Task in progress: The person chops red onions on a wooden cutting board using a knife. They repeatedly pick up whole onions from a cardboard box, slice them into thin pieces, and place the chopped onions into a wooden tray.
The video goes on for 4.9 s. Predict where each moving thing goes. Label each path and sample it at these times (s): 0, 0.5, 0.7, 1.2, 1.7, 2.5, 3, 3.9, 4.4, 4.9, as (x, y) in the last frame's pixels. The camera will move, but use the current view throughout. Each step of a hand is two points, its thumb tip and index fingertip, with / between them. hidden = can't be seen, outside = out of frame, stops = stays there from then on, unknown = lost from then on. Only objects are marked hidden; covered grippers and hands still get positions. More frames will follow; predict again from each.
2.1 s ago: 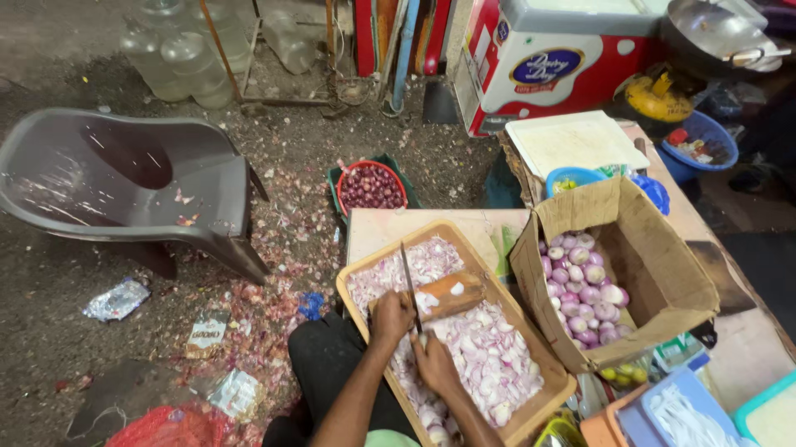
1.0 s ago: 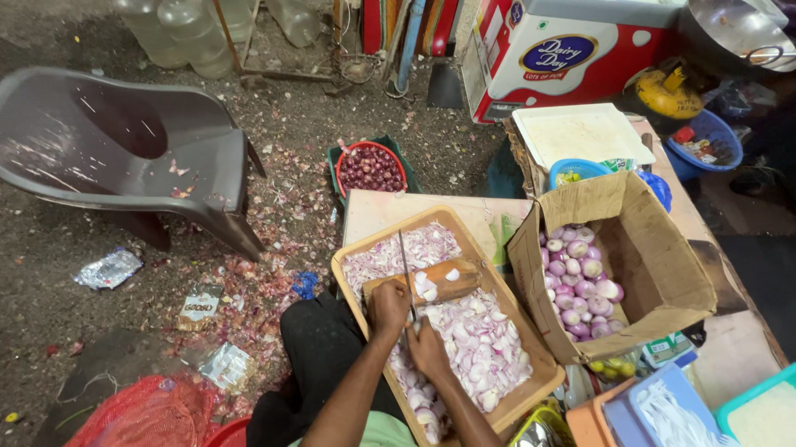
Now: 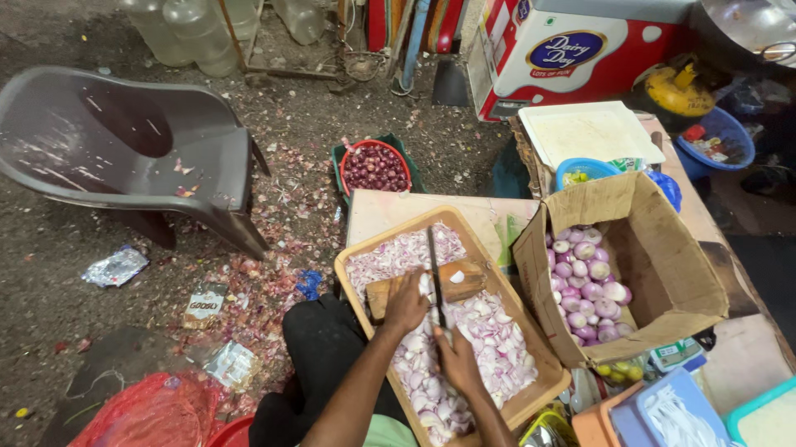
long kitchen knife: (437, 278) (484, 274) (490, 281) (489, 297) (495, 342) (496, 332) (462, 310) (392, 286) (395, 285) (397, 298)
sliced onion pieces: (427, 286) (477, 315) hidden hidden hidden hidden hidden hidden hidden hidden
peeled red onion: hidden hidden hidden hidden (557, 233) (503, 257) (396, 304) (395, 309) (400, 300) (398, 296)
left hand: (426, 297)/(420, 270) (460, 317)/(458, 284) (456, 363)/(459, 348) (547, 332)/(545, 323) (563, 258)/(575, 244) (509, 261)/(502, 246) (392, 302)/(387, 289) (398, 322)/(392, 301) (389, 311)/(393, 304) (392, 305)/(392, 297)
right hand: (437, 332)/(437, 337) (480, 339)/(493, 336) (479, 332)/(501, 329) (505, 368)/(518, 348) (509, 394)/(515, 371) (498, 374)/(505, 363) (463, 369)/(472, 359) (399, 340)/(411, 336) (404, 337)/(416, 335) (405, 351)/(422, 346)

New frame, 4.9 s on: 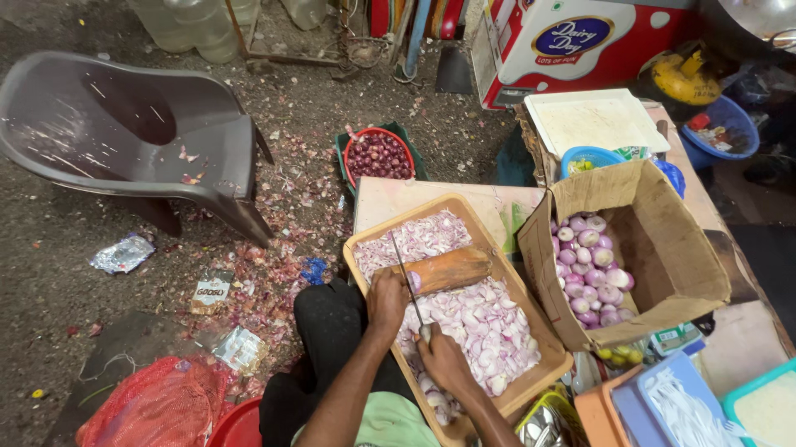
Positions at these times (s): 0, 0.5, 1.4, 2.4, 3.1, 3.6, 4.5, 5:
long kitchen knife: (408, 283) (404, 270) (400, 269) (399, 271) (395, 267) (400, 272) (398, 274) (390, 266)
right hand: (416, 333)/(431, 329) (409, 320)/(420, 322) (407, 325)/(420, 322) (404, 316)/(417, 318) (403, 318)/(416, 319) (409, 325)/(419, 325) (405, 326)/(416, 327) (400, 318)/(414, 316)

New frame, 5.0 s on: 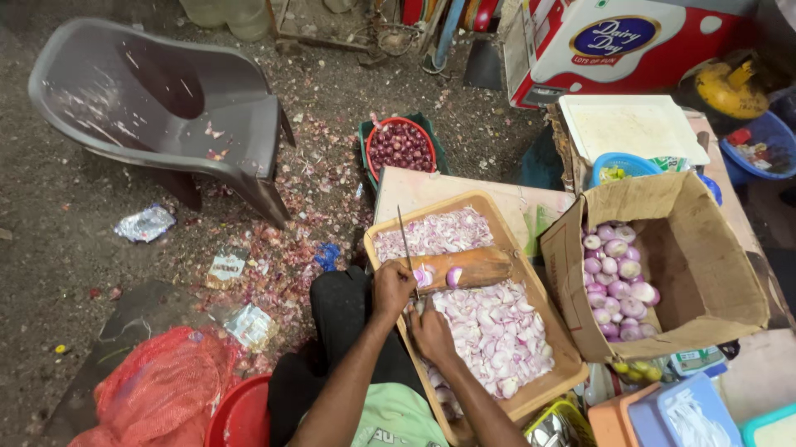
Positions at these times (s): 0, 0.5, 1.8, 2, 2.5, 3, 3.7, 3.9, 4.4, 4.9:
long kitchen knife: (408, 256) (410, 259) (420, 263) (413, 267) (409, 258) (409, 266) (411, 268) (409, 260) (431, 261) (478, 264)
left hand: (413, 279)/(408, 277) (413, 278)/(406, 277) (411, 280)/(404, 275) (409, 276)/(403, 271) (408, 278)/(400, 273) (408, 276)/(399, 273) (410, 278)/(400, 275) (409, 278)/(400, 275) (414, 277)/(414, 259) (437, 302)/(436, 288)
right hand: (413, 309)/(426, 308) (417, 315)/(428, 314) (421, 309)/(430, 309) (420, 318)/(432, 317) (412, 308)/(426, 310) (414, 314)/(428, 313) (416, 317)/(428, 317) (413, 309)/(425, 310) (431, 316)/(432, 319) (465, 322)/(461, 319)

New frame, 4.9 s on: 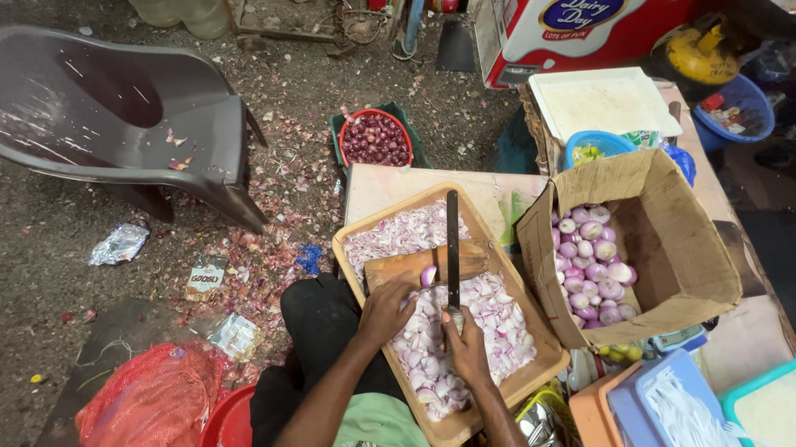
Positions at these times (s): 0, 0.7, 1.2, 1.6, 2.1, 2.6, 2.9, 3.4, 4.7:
long kitchen knife: (453, 256) (421, 270) (394, 261) (392, 262) (394, 254) (394, 255) (392, 252) (394, 259) (395, 258)
red onion half: (429, 276) (389, 274) (390, 263) (397, 277) (403, 276) stops
left hand: (416, 298)/(414, 284) (400, 282)/(399, 273) (395, 276)/(394, 269) stops
right hand: (444, 316)/(441, 313) (423, 320)/(428, 323) (397, 311)/(410, 311) (398, 313)/(411, 313) (396, 306)/(411, 302) (398, 306)/(411, 300) (397, 304)/(412, 302) (398, 309)/(409, 311) (399, 310)/(413, 312)

